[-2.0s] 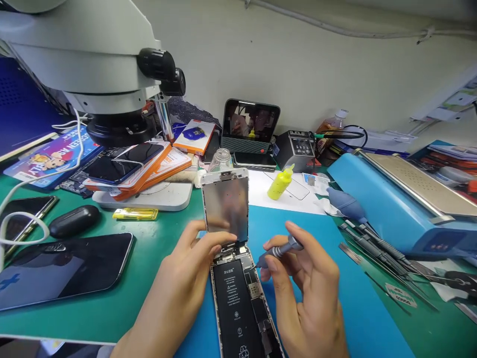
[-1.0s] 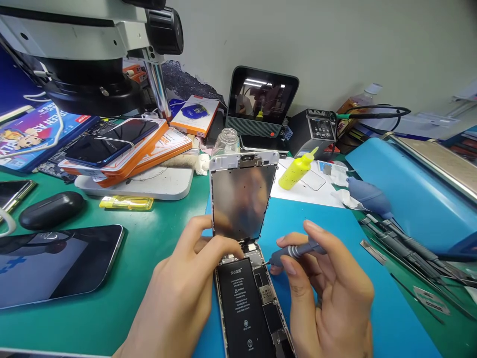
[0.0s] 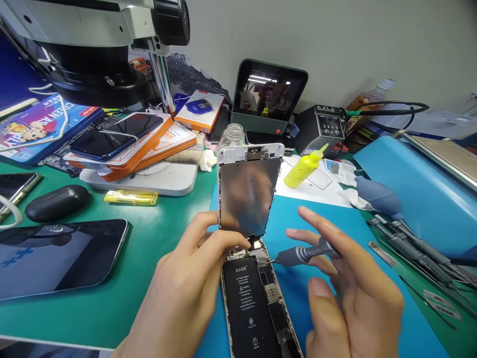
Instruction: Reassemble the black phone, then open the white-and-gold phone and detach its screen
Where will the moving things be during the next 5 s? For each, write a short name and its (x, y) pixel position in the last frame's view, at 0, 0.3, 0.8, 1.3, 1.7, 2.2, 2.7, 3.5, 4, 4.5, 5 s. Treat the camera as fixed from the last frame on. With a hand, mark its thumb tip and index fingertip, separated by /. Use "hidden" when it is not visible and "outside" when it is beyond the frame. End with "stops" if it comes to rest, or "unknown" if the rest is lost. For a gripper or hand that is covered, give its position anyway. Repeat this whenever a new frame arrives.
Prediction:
grey precision screwdriver: (304, 255) (307, 251) (292, 261) (276, 272) (263, 281) (247, 273) (348, 220) (342, 227) (343, 229) (350, 229) (354, 231)
white phone screen with metal backing: (247, 191) (258, 195) (261, 198) (233, 195) (231, 193) (230, 195) (238, 194) (238, 198) (237, 198) (235, 198) (243, 196)
white-and-gold phone body with black battery: (256, 301) (256, 299) (256, 300) (252, 303) (245, 311) (247, 325) (262, 313) (255, 296) (254, 294) (254, 291) (256, 296)
left hand: (220, 243)/(248, 246) (221, 244)/(250, 248) (238, 255)/(252, 262) (232, 243)/(248, 253) (231, 245)/(242, 252) (229, 243)/(243, 247) (227, 242)/(240, 242) (220, 249)/(235, 255) unknown
right hand: (305, 263)/(308, 217) (288, 251)/(317, 220) unknown

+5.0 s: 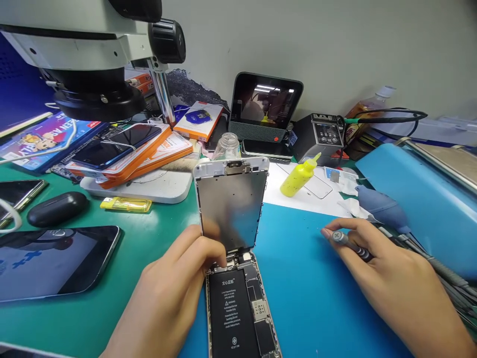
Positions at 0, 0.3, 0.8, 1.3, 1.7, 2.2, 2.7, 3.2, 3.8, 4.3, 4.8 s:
grey precision screwdriver: (350, 244) (337, 255) (324, 298) (260, 297) (268, 286) (403, 260) (354, 220) (374, 241) (355, 340) (334, 270) (342, 267)
white-and-gold phone body with black battery: (240, 311) (241, 317) (242, 322) (239, 334) (239, 335) (242, 331) (243, 331) (244, 331) (242, 337) (240, 328) (240, 328)
small metal connector cover plate: (250, 271) (250, 271) (250, 271) (280, 265) (307, 260) (344, 252) (327, 225) (330, 230) (326, 226) stops
left hand: (203, 251)/(221, 268) (203, 252)/(219, 268) (203, 254)/(219, 273) (204, 254)/(223, 273) (203, 255)/(224, 274) (205, 254)/(221, 272) (209, 255)/(222, 273) (208, 256)/(222, 270) (206, 252)/(224, 271) (202, 248)/(211, 200) (202, 249)/(212, 195)
right hand: (337, 236)/(325, 230) (329, 245)/(313, 240) (322, 270)/(296, 268) (267, 279)/(245, 266) (264, 282)/(250, 275) (350, 246)/(340, 254) (322, 218)/(327, 222) (344, 232)/(337, 231) (315, 298)/(299, 290) (335, 266)/(346, 217) (320, 269)/(344, 232)

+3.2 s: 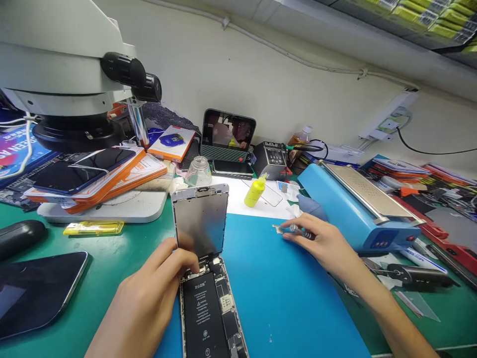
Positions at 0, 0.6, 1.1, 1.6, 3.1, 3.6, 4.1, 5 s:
grey precision screwdriver: (301, 232) (282, 297) (273, 255) (277, 251) (280, 282) (279, 276) (229, 276) (238, 279)
white phone screen with metal backing: (200, 221) (204, 219) (201, 215) (202, 214) (204, 213) (206, 213) (206, 212) (209, 210)
white-and-gold phone body with black battery: (210, 313) (208, 316) (206, 310) (206, 310) (208, 318) (205, 317) (200, 316) (197, 315)
left hand: (181, 262)/(194, 273) (179, 259)/(194, 272) (176, 256)/(183, 213) (176, 257)/(183, 208) (172, 265)/(201, 267) (173, 264)/(200, 256) (178, 256)/(200, 252) (177, 257)/(200, 251)
right hand: (283, 228)/(282, 229) (261, 277)/(251, 274) (273, 251)/(280, 217) (265, 257)/(278, 227) (261, 275)/(271, 248) (254, 270)/(259, 244) (225, 268)/(224, 278) (228, 268)/(228, 274)

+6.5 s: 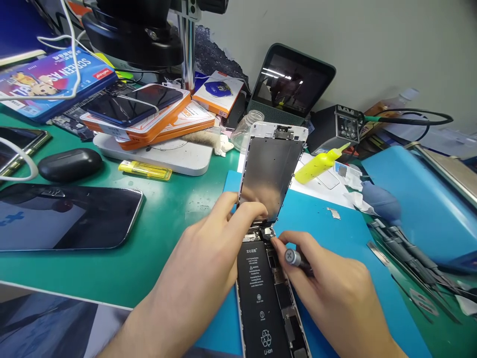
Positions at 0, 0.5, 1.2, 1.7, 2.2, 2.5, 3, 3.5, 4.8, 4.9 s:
grey precision screwdriver: (298, 261) (286, 268) (296, 261) (285, 266) (285, 257) (283, 257) (282, 261) (283, 258) (277, 252) (277, 257)
white phone screen with metal backing: (271, 172) (269, 172) (270, 171) (270, 169) (274, 169) (285, 170) (293, 174) (293, 173) (300, 175) (301, 175)
left hand: (240, 221)/(268, 217) (238, 223)/(267, 219) (232, 229)/(264, 219) (231, 231)/(262, 220) (234, 231)/(263, 218) (236, 232)/(265, 219) (234, 233)/(265, 226) (234, 234)/(265, 226) (236, 231)/(266, 229) (236, 232)/(266, 230)
right hand: (285, 244)/(280, 247) (284, 248)/(279, 240) (285, 246)/(283, 239) (295, 244)/(279, 234) (292, 244)/(281, 241) (292, 248)/(282, 245) (288, 248)/(281, 246) (292, 247)/(284, 250) (283, 253)/(286, 261) (283, 254)/(283, 257)

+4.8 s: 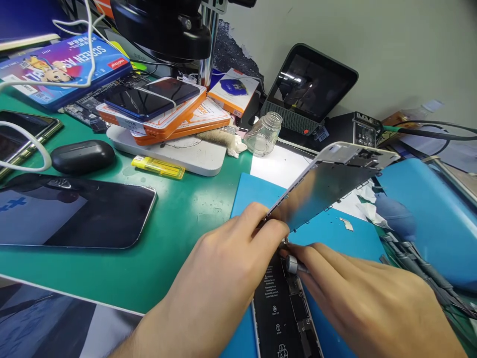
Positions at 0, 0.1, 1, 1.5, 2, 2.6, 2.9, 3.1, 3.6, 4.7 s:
grey precision screwdriver: (295, 266) (295, 271) (319, 278) (324, 286) (316, 280) (303, 280) (313, 278) (316, 276) (334, 275) (323, 277)
white phone screen with metal backing: (326, 186) (328, 186) (310, 182) (291, 179) (301, 180) (290, 173) (292, 172) (291, 171) (287, 172) (198, 231)
left hand: (252, 239)/(286, 240) (252, 240)/(285, 241) (246, 237)/(286, 234) (258, 229)/(285, 228) (253, 234)/(290, 229) (248, 243)/(289, 229) (258, 240)/(290, 226) (263, 237)/(290, 225) (248, 237)/(287, 226) (171, 232)/(187, 210)
right hand: (305, 268)/(304, 275) (305, 269)/(300, 271) (318, 257)/(297, 245) (312, 265)/(298, 259) (317, 265)/(294, 255) (301, 268)/(291, 246) (308, 264)/(292, 246) (308, 260)/(290, 244) (306, 252)/(294, 240) (325, 271)/(298, 249)

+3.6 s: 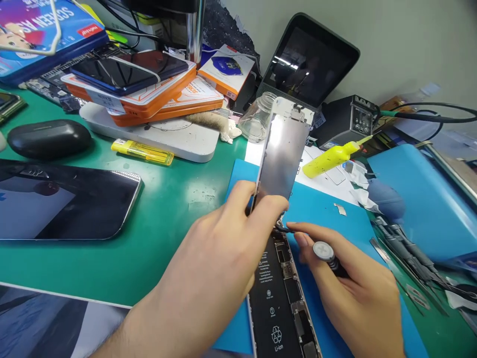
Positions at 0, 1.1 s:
grey precision screwdriver: (329, 258) (317, 260)
white phone screen with metal backing: (284, 154) (190, 220)
left hand: (243, 223)/(283, 210) (159, 220)/(178, 198)
right hand: (301, 236)/(290, 225) (319, 254)/(293, 234)

